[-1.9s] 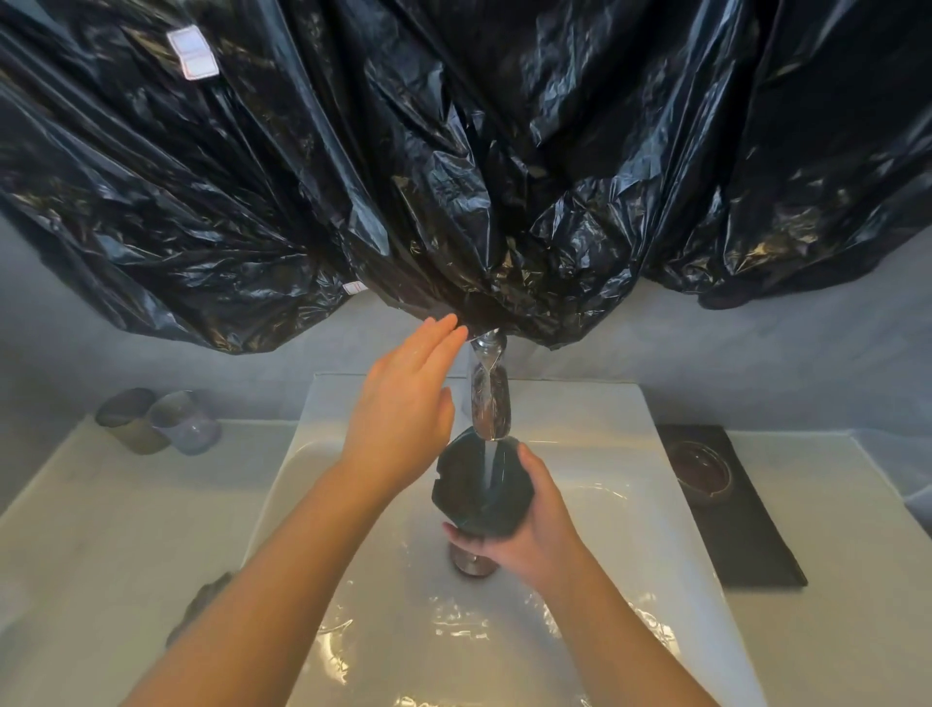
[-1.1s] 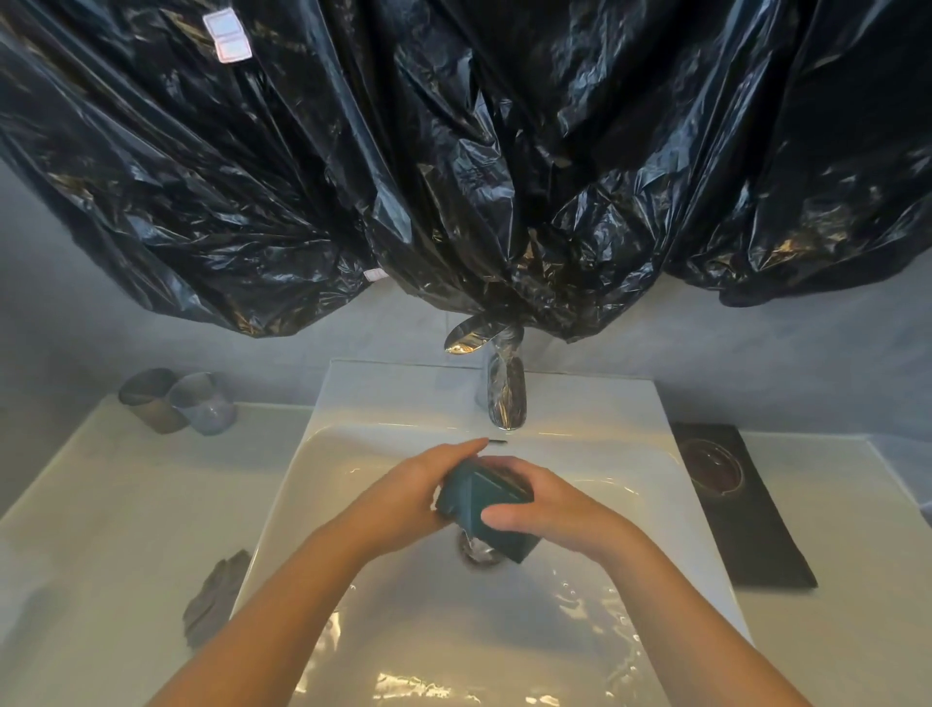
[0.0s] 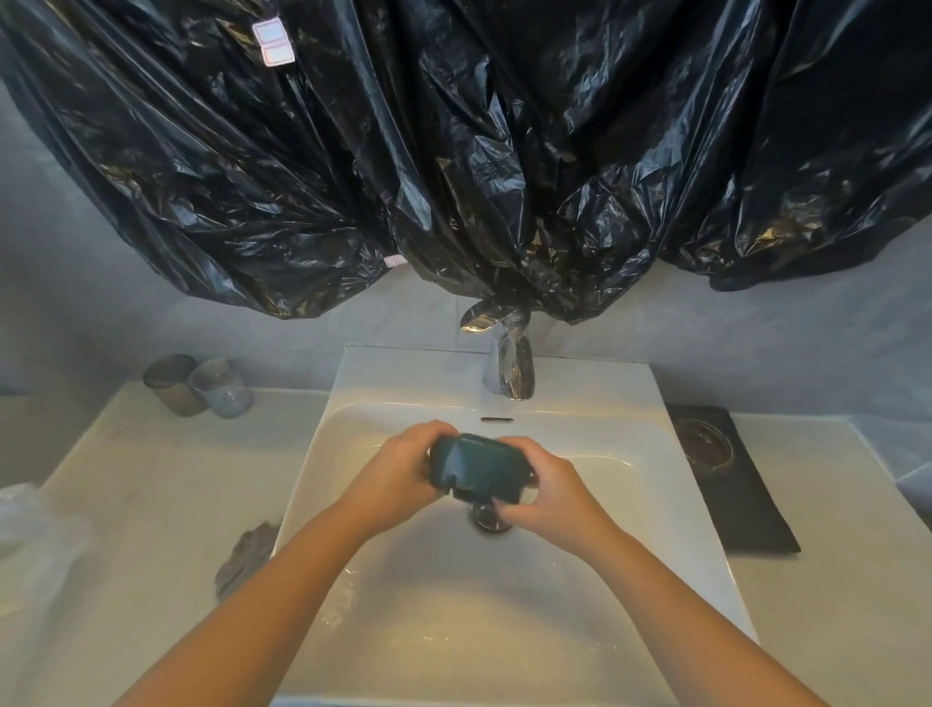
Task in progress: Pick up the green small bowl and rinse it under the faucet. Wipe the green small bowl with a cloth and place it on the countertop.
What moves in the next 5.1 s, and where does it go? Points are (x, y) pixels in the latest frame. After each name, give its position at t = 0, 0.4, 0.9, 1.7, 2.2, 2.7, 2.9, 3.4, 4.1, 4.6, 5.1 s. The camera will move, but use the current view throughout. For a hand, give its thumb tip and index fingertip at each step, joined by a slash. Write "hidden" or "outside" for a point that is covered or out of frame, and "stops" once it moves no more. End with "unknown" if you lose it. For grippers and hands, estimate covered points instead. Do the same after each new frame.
small green faceted bowl: (479, 468) (437, 499) (416, 505) (479, 486) (506, 486) (517, 485) (518, 498) (518, 489) (516, 495) (507, 467) (499, 458)
gray-brown cloth: (245, 560) (258, 549) (273, 537) (382, 442) (472, 469) (491, 486) (484, 507) (485, 478) (498, 520) (485, 482) (473, 468)
left hand: (451, 481)/(461, 441) (286, 482)/(282, 470) (286, 558)/(279, 530) (374, 460)/(380, 425) (468, 509)/(492, 476) (490, 553)/(516, 499) (491, 544)/(517, 482) (505, 496)/(501, 457) (522, 540)/(518, 507) (513, 480)/(516, 471) (498, 465)/(506, 457)
right hand: (492, 499)/(487, 444) (460, 482)/(457, 479) (435, 487)/(436, 490) (494, 463)/(498, 459) (517, 459)/(517, 467) (519, 456)/(525, 463) (519, 464)/(523, 473) (522, 458)/(526, 467) (520, 452)/(484, 469) (504, 447)/(502, 417) (501, 440)/(492, 421)

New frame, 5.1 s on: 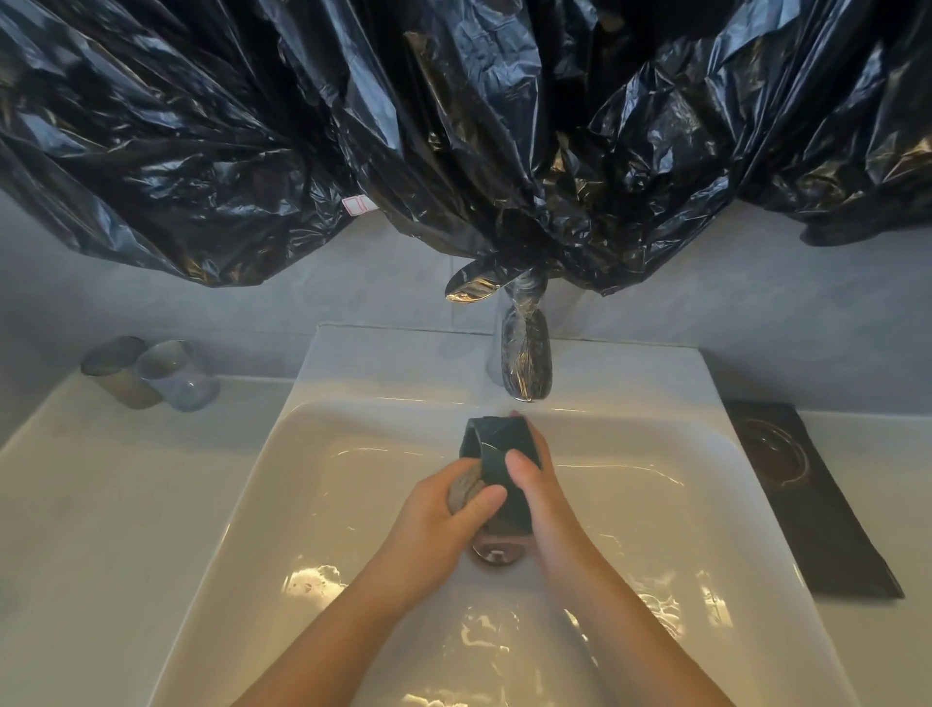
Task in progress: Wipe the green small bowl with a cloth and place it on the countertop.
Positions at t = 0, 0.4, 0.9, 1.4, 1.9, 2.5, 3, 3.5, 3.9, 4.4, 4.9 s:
small green faceted bowl: (502, 474) (508, 478) (502, 482) (504, 489) (502, 478) (510, 480) (514, 489) (505, 478) (507, 477) (516, 488) (520, 488)
gray-brown cloth: (465, 491) (471, 495) (471, 496) (468, 493) (472, 487) (480, 497) (491, 512) (486, 502) (482, 514) (499, 517) (501, 510)
left hand: (500, 486)/(510, 476) (509, 485)/(519, 483) (511, 494)/(511, 490) (502, 482)/(514, 491) (506, 476)/(519, 479) (518, 490)/(512, 490) (524, 502)/(529, 495) (515, 500)/(508, 499) (484, 448)/(512, 458) (505, 503)/(521, 478) (509, 496)/(523, 494)
right hand: (504, 451)/(495, 423) (505, 465)/(505, 420) (500, 460)/(503, 419) (505, 472)/(500, 422) (505, 457)/(505, 418) (533, 434)/(505, 415) (537, 439)/(500, 423) (532, 433)/(471, 452) (510, 478)/(509, 418) (537, 448)/(499, 434) (548, 463)/(498, 429)

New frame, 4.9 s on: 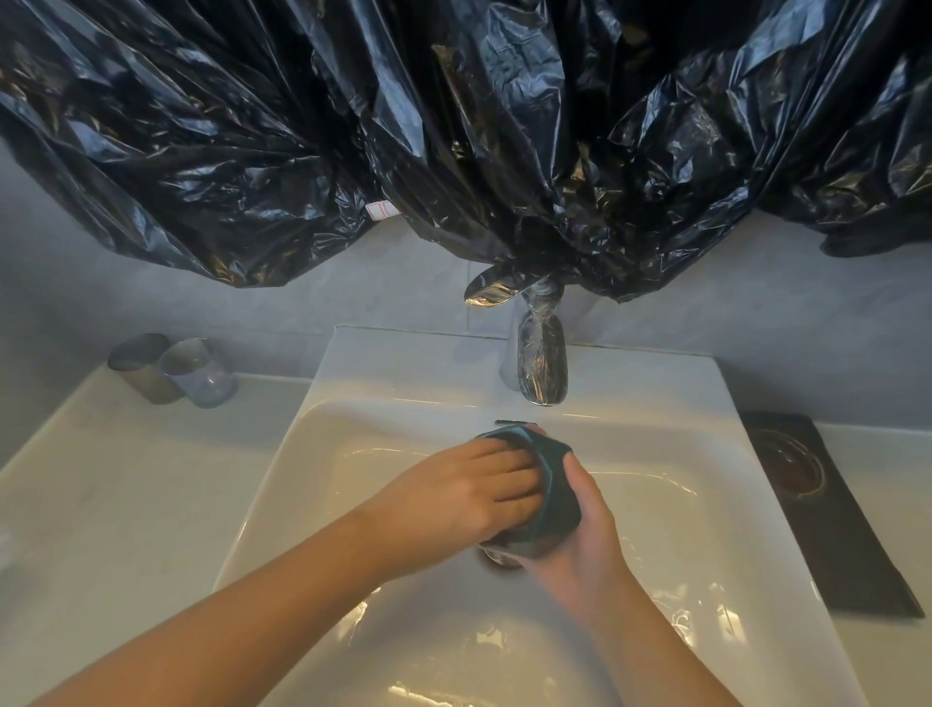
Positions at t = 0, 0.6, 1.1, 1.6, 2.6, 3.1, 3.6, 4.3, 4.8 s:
small green faceted bowl: (533, 491) (531, 485) (541, 486) (526, 495) (516, 509) (520, 502) stops
gray-brown cloth: (514, 512) (517, 503) (525, 466) (517, 502) (505, 499) (508, 485) (518, 489) (499, 486) (498, 502)
left hand: (523, 499)/(535, 497) (514, 531)/(543, 489) (550, 532)/(575, 491) (500, 543)/(535, 507) (500, 515)/(522, 492) (503, 522)/(539, 511) (526, 507)/(539, 466) (515, 484)/(502, 502) (505, 464)/(524, 463)
right hand: (562, 467)/(512, 432) (562, 451)/(524, 425) (572, 456)/(535, 425) (556, 448)/(498, 446) (526, 459)/(493, 441) (545, 461)/(511, 435) (555, 455)/(510, 441) (530, 468)/(525, 427) (523, 485)/(515, 429)

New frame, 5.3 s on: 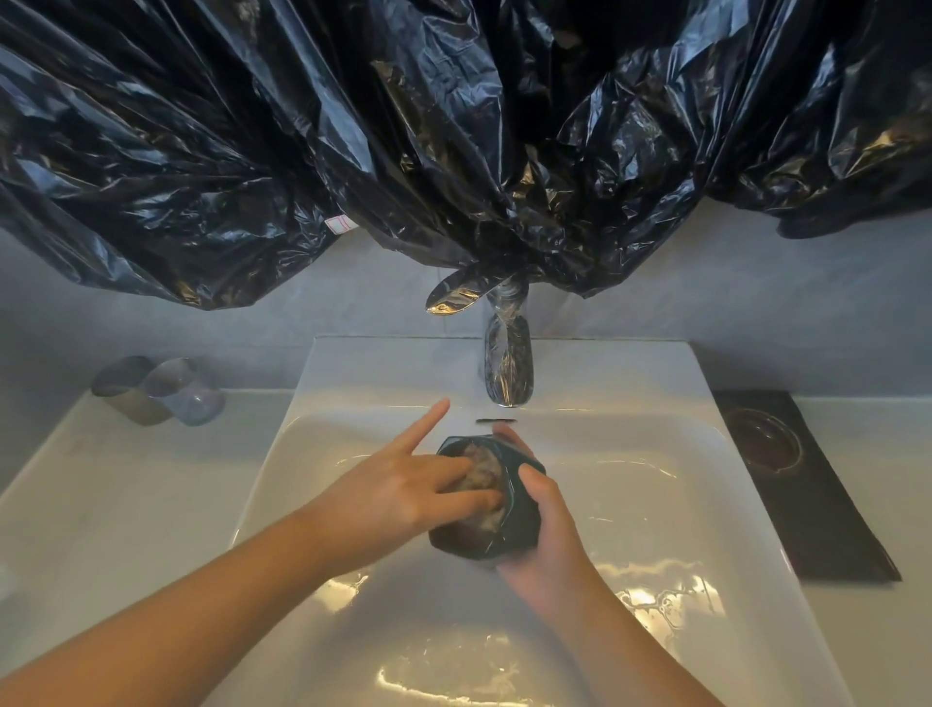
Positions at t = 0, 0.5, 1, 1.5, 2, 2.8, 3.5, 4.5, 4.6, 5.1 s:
small green faceted bowl: (489, 496) (484, 502) (492, 500) (504, 489) (503, 491) (491, 493) (488, 479) (479, 485) (477, 488) (472, 511)
gray-brown cloth: (479, 485) (455, 530) (486, 489) (469, 497) (451, 505) (413, 459) (421, 467) (425, 491) (430, 499) (429, 469)
left hand: (445, 527)/(483, 497) (474, 494)/(475, 497) (471, 497)/(473, 496) (506, 495)/(515, 499) (424, 486)/(453, 487) (405, 412)/(424, 415) (409, 424)/(430, 447) (456, 462)/(423, 428) (463, 466)/(435, 434) (451, 462)/(447, 419)
right hand: (502, 476)/(483, 430) (476, 502)/(480, 432) (508, 464)/(488, 430) (486, 503)/(504, 422) (496, 494)/(496, 426) (534, 454)/(458, 447) (508, 456)/(502, 429) (499, 459)/(496, 428) (506, 462)/(491, 435) (497, 467)/(477, 450)

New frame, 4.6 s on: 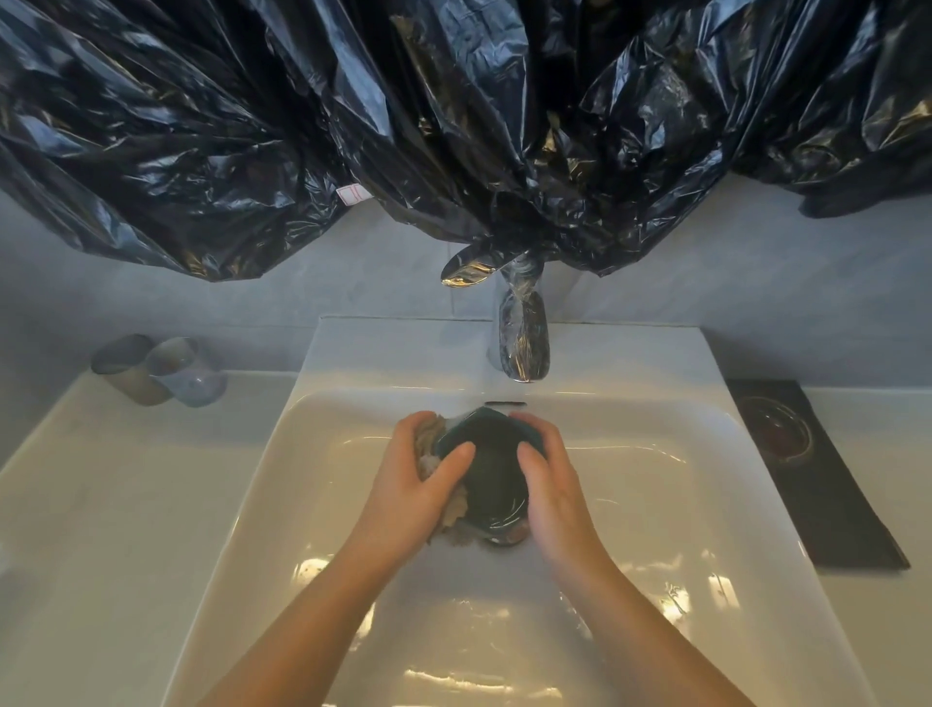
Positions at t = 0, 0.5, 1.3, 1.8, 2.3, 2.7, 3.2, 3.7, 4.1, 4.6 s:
small green faceted bowl: (488, 468) (482, 492) (459, 490) (450, 504) (460, 494) (455, 465) (454, 502) (460, 496) (461, 483) (471, 489)
gray-brown cloth: (440, 478) (440, 447) (418, 450) (407, 473) (411, 468) (397, 459) (406, 472) (409, 476) (404, 476) (418, 473)
left hand: (475, 444)/(445, 413) (464, 439)/(459, 396) (449, 438)/(449, 408) (445, 451)/(452, 423) (454, 433)/(453, 413) (423, 427)/(416, 407) (436, 440)/(440, 421) (447, 445)/(451, 422) (434, 441)/(435, 420) (448, 444)/(453, 419)
right hand: (518, 443)/(502, 415) (508, 448)/(488, 430) (498, 451)/(481, 424) (486, 478)/(466, 443) (493, 462)/(472, 438) (485, 471)/(479, 424) (494, 468)/(471, 441) (485, 479)/(469, 437) (487, 474)/(478, 433) (506, 469)/(475, 432)

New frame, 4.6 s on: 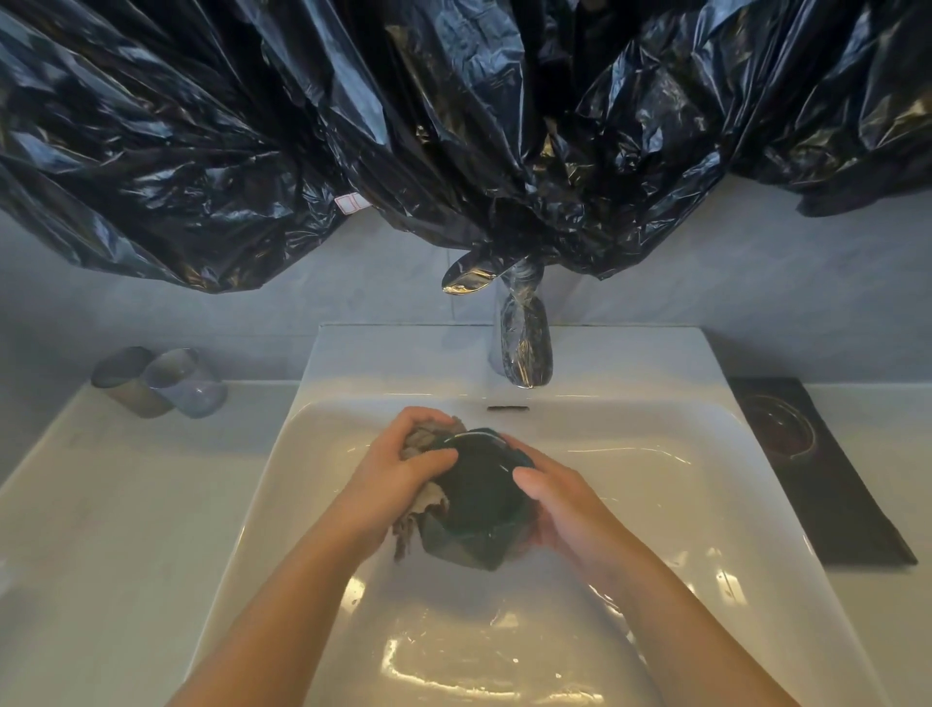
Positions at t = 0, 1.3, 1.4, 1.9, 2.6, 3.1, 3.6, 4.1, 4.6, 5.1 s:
small green faceted bowl: (476, 496) (467, 501) (469, 505) (466, 502) (506, 467) (513, 459) (517, 464) (432, 500) (390, 508) (551, 496)
gray-brown cloth: (422, 481) (425, 450) (427, 457) (441, 466) (460, 444) (478, 458) (481, 452) (265, 482) (179, 579) (145, 623)
left hand: (452, 451)/(457, 425) (438, 451)/(450, 419) (447, 462)/(457, 426) (470, 446)/(451, 426) (466, 454)/(459, 395) (472, 473)/(477, 434) (472, 458)/(494, 422) (293, 477)/(304, 450) (248, 563)/(242, 533) (421, 501)/(426, 481)
right hand: (510, 475)/(479, 438) (509, 487)/(481, 465) (508, 483)/(476, 460) (443, 562)/(469, 419) (494, 472)/(469, 432) (532, 455)/(480, 431) (519, 465)/(485, 443) (434, 512)/(410, 471) (364, 545)/(397, 443) (533, 564)/(547, 423)

